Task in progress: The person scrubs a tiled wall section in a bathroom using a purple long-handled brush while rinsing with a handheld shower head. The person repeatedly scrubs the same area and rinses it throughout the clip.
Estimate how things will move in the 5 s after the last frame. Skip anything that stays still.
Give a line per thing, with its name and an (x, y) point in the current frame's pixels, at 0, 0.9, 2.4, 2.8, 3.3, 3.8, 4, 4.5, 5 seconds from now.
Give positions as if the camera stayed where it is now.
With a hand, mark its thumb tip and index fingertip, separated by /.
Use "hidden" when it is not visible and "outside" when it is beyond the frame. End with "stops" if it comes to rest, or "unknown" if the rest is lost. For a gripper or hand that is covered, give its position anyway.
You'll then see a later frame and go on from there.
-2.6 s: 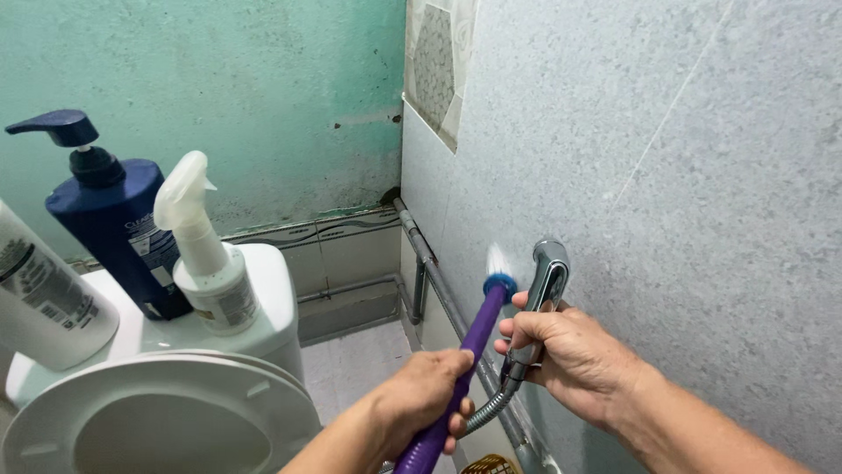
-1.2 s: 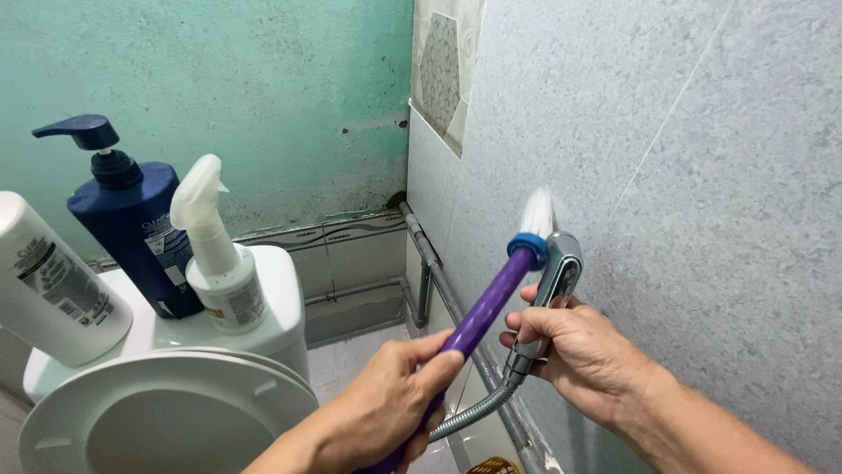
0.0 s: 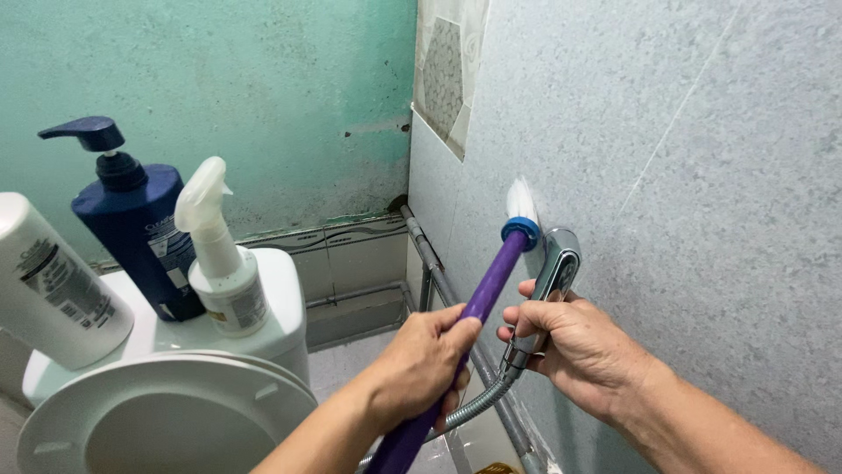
purple long-handled brush: (476, 311) (481, 316) (477, 324) (482, 347) (484, 334) (475, 291) (478, 309) stops
left hand: (477, 323)/(492, 338) (475, 327)/(491, 341) (475, 337)/(487, 346) (472, 362)/(488, 367) (484, 346)/(501, 340) (478, 300)/(490, 323) (467, 324)/(485, 317) (472, 317)/(491, 318) (478, 318)/(490, 332)

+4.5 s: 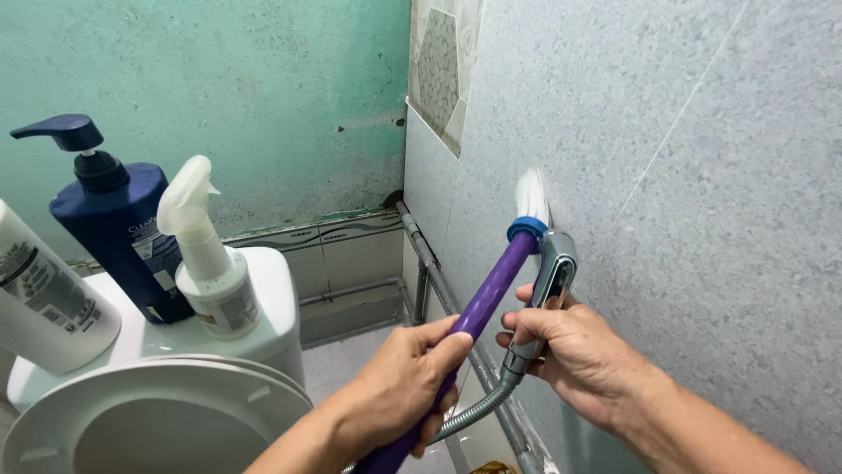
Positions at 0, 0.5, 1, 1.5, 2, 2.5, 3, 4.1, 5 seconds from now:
purple long-handled brush: (474, 319) (475, 317) (475, 315) (477, 317) (475, 330) (479, 349) (484, 349) (485, 404) (491, 401)
chrome handheld shower sprayer: (545, 298) (545, 298) (544, 302) (543, 307) (543, 308) (548, 315) (550, 322) (558, 360) (559, 369)
left hand: (470, 326)/(490, 326) (476, 326)/(489, 340) (477, 322)/(486, 340) (476, 332)/(488, 351) (476, 335)/(490, 358) (472, 359)/(492, 374) (481, 360)/(493, 378) (482, 413)/(491, 436) (487, 406)/(498, 431)
right hand: (512, 315)/(518, 293) (512, 322)/(519, 296) (510, 325)/(519, 301) (513, 330)/(520, 307) (511, 331)/(519, 309) (512, 331)/(520, 312) (516, 342)/(521, 319) (524, 384)/(526, 354) (523, 396)/(528, 362)

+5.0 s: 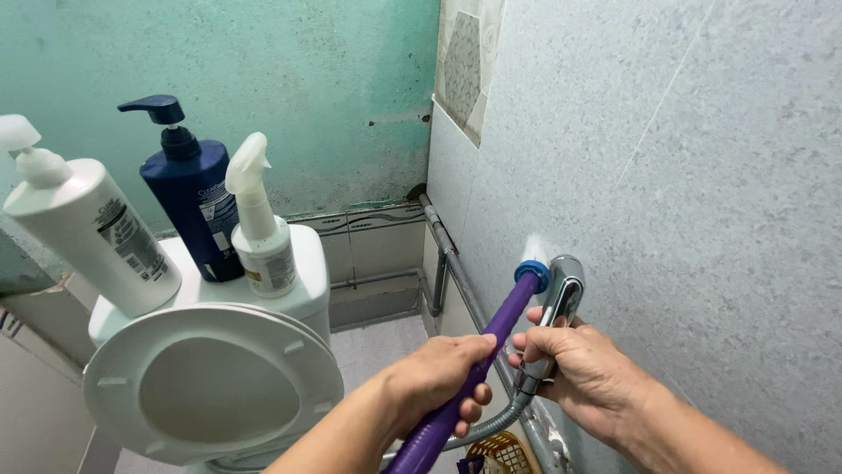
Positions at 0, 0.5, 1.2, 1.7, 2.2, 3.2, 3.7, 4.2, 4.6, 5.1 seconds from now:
purple long-handled brush: (491, 342) (494, 340) (496, 334) (498, 330) (492, 281) (486, 286) (484, 280) (486, 260) (481, 266) (483, 274)
chrome handheld shower sprayer: (554, 319) (558, 315) (559, 309) (558, 305) (561, 286) (552, 270) stops
left hand: (487, 345)/(497, 368) (492, 339)/(498, 366) (503, 329)/(509, 359) (503, 325)/(509, 355) (486, 285)/(499, 290) (482, 295)/(499, 301) (476, 292)/(491, 297) (487, 264)/(506, 283) (478, 274)/(493, 281) (488, 276)/(501, 288)
right hand: (520, 338)/(527, 316) (527, 336)/(538, 315) (522, 326)/(534, 309) (522, 322)/(529, 304) (526, 310)/(536, 284) (518, 296)/(525, 271) (515, 287)/(523, 271) stops

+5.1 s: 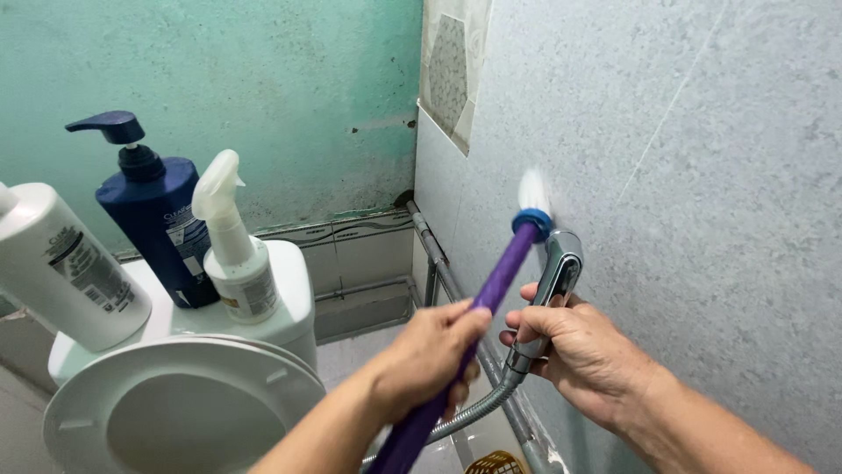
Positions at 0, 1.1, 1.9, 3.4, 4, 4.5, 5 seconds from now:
purple long-handled brush: (482, 308) (484, 317) (477, 295) (490, 315) (487, 323) (483, 297) (482, 287)
left hand: (487, 312)/(501, 322) (483, 330)/(491, 349) (477, 299)/(490, 307) (479, 333)/(495, 337) (484, 329)/(489, 357) (481, 303)/(492, 320) (486, 289)/(495, 303)

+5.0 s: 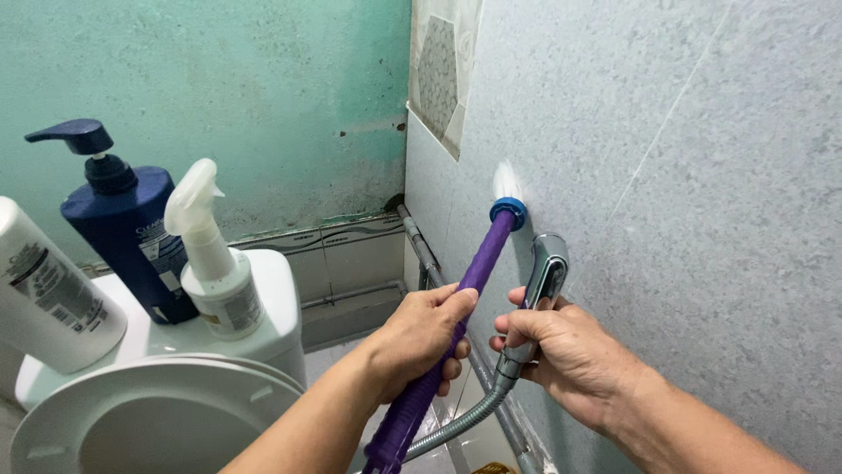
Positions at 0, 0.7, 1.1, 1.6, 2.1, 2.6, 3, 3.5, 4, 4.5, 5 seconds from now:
purple long-handled brush: (467, 292) (467, 360) (477, 342) (467, 297) (458, 321) (455, 253) (456, 265) (462, 287) (462, 299) (467, 316) (468, 330)
chrome handheld shower sprayer: (537, 298) (541, 301) (543, 301) (548, 298) (539, 284) (530, 279) (525, 277) (527, 283) (530, 285) (534, 288) (537, 291)
left hand: (470, 295)/(481, 308) (468, 364)/(483, 375) (469, 354)/(489, 364) (468, 306)/(493, 309) (460, 327)/(476, 327) (460, 255)/(472, 275) (459, 272)/(470, 285) (466, 289)/(480, 306) (463, 306)/(474, 322) (460, 329)/(477, 324) (469, 337)/(491, 336)
right hand: (505, 317)/(513, 299) (504, 317)/(513, 300) (502, 318)/(506, 304) (518, 326)/(522, 303) (506, 302)/(515, 284) (501, 305)/(506, 282) (494, 302)/(500, 278) (497, 306)/(503, 285) stops

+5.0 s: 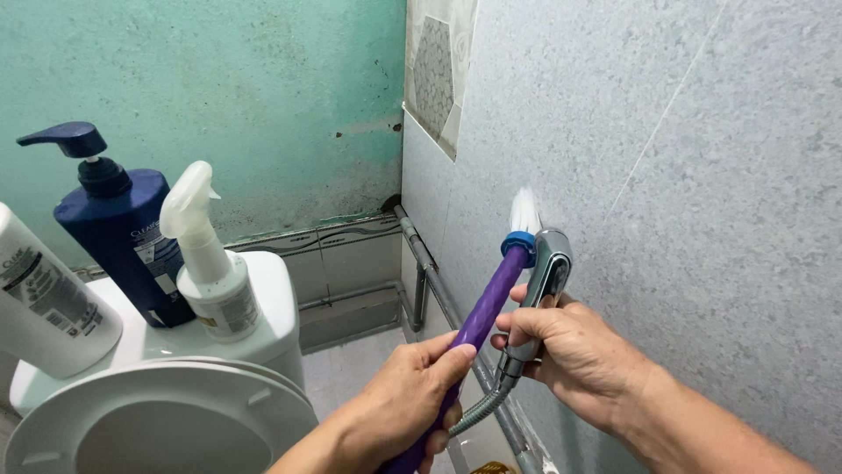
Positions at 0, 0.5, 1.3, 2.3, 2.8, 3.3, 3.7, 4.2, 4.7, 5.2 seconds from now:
purple long-handled brush: (472, 333) (472, 326) (470, 325) (488, 240) (466, 340) (465, 302) (471, 301) (467, 289) (475, 304) (480, 317)
left hand: (473, 340)/(495, 339) (472, 339)/(484, 352) (468, 335)/(485, 338) (496, 244)/(503, 267) (468, 352)/(478, 352) (473, 302)/(482, 319) (478, 303)/(490, 324) (471, 288)/(484, 299) (477, 312)/(489, 342) (473, 328)/(490, 350)
right hand: (502, 312)/(510, 293) (504, 317)/(510, 295) (505, 317)/(512, 298) (511, 318)/(517, 302) (509, 321)/(517, 301) (512, 327)/(522, 304) (511, 327)/(518, 301) (505, 321)/(514, 302) stops

